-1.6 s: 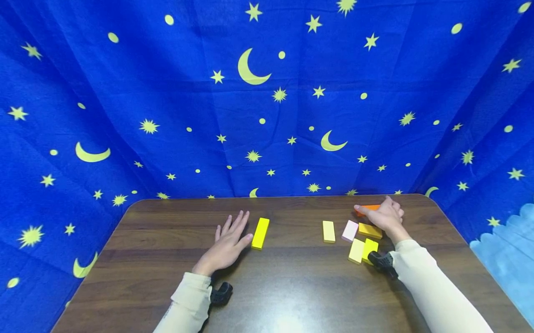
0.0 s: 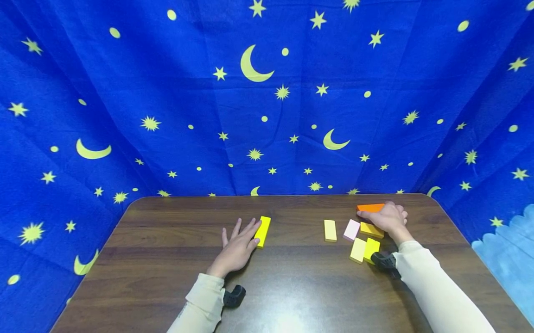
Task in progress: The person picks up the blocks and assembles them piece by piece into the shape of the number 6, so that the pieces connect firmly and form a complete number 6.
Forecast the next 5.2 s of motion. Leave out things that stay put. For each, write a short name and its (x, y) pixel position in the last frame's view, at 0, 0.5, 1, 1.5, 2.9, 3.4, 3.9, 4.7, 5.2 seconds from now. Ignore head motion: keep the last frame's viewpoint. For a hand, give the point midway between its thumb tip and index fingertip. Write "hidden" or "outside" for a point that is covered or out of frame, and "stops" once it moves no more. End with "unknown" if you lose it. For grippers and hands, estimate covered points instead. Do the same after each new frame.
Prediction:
orange block: (370, 208) (359, 202) (342, 201) (326, 202) (291, 204) (281, 203) (274, 205) stops
right hand: (372, 211) (359, 203) (342, 201) (326, 203) (290, 204) (280, 204) (273, 204) stops

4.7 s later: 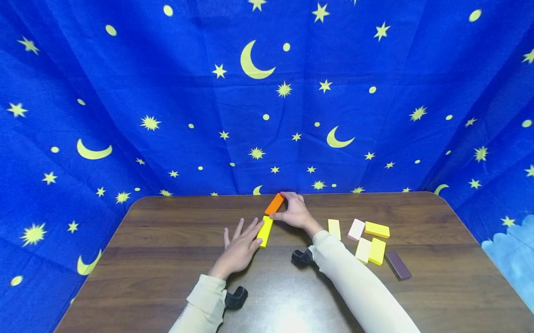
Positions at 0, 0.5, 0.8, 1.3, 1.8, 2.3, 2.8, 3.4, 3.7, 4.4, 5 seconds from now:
right hand: (274, 204) (276, 202) (276, 202) (280, 201) (295, 200) (319, 204) (332, 210) (338, 221) (334, 225) (330, 228) (328, 228)

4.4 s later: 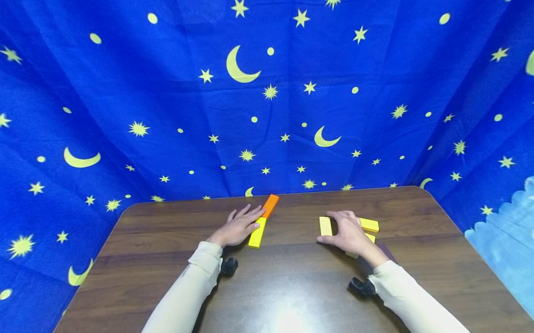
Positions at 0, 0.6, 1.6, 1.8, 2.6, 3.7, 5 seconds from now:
pale yellow block: (325, 227) (324, 225) (299, 236) (292, 240) (270, 255) (257, 261) (255, 260)
right hand: (321, 226) (319, 226) (294, 237) (287, 241) (264, 258) (251, 263) (249, 261)

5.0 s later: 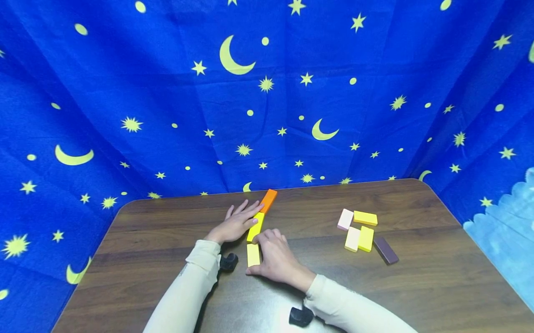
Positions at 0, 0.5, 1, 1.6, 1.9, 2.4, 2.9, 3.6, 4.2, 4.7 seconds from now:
right hand: (247, 257) (248, 256) (268, 242) (299, 225) (314, 219) (333, 214) (339, 213) (341, 219) stops

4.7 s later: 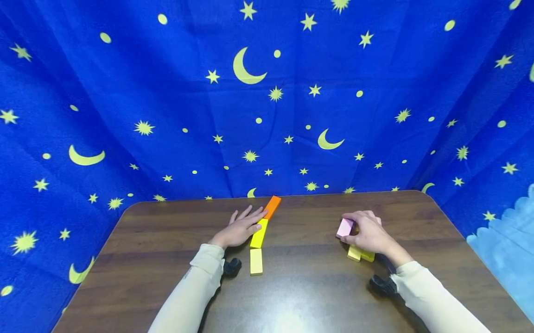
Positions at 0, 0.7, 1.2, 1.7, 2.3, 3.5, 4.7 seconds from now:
pink block: (345, 228) (329, 238) (315, 248) (299, 262) (288, 273) (273, 287) (270, 287)
right hand: (341, 228) (325, 238) (311, 248) (295, 263) (282, 275) (267, 289) (264, 288)

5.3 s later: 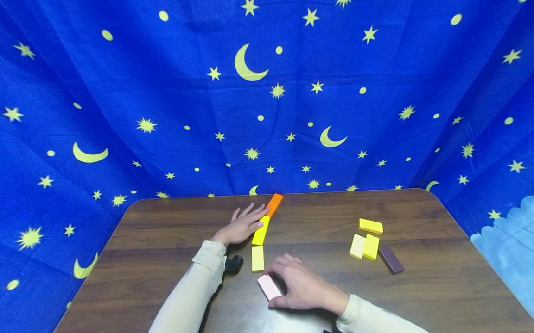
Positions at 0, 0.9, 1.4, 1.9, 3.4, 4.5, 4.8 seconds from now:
right hand: (263, 290) (260, 288) (263, 286) (282, 267) (363, 214) (366, 223) (365, 224)

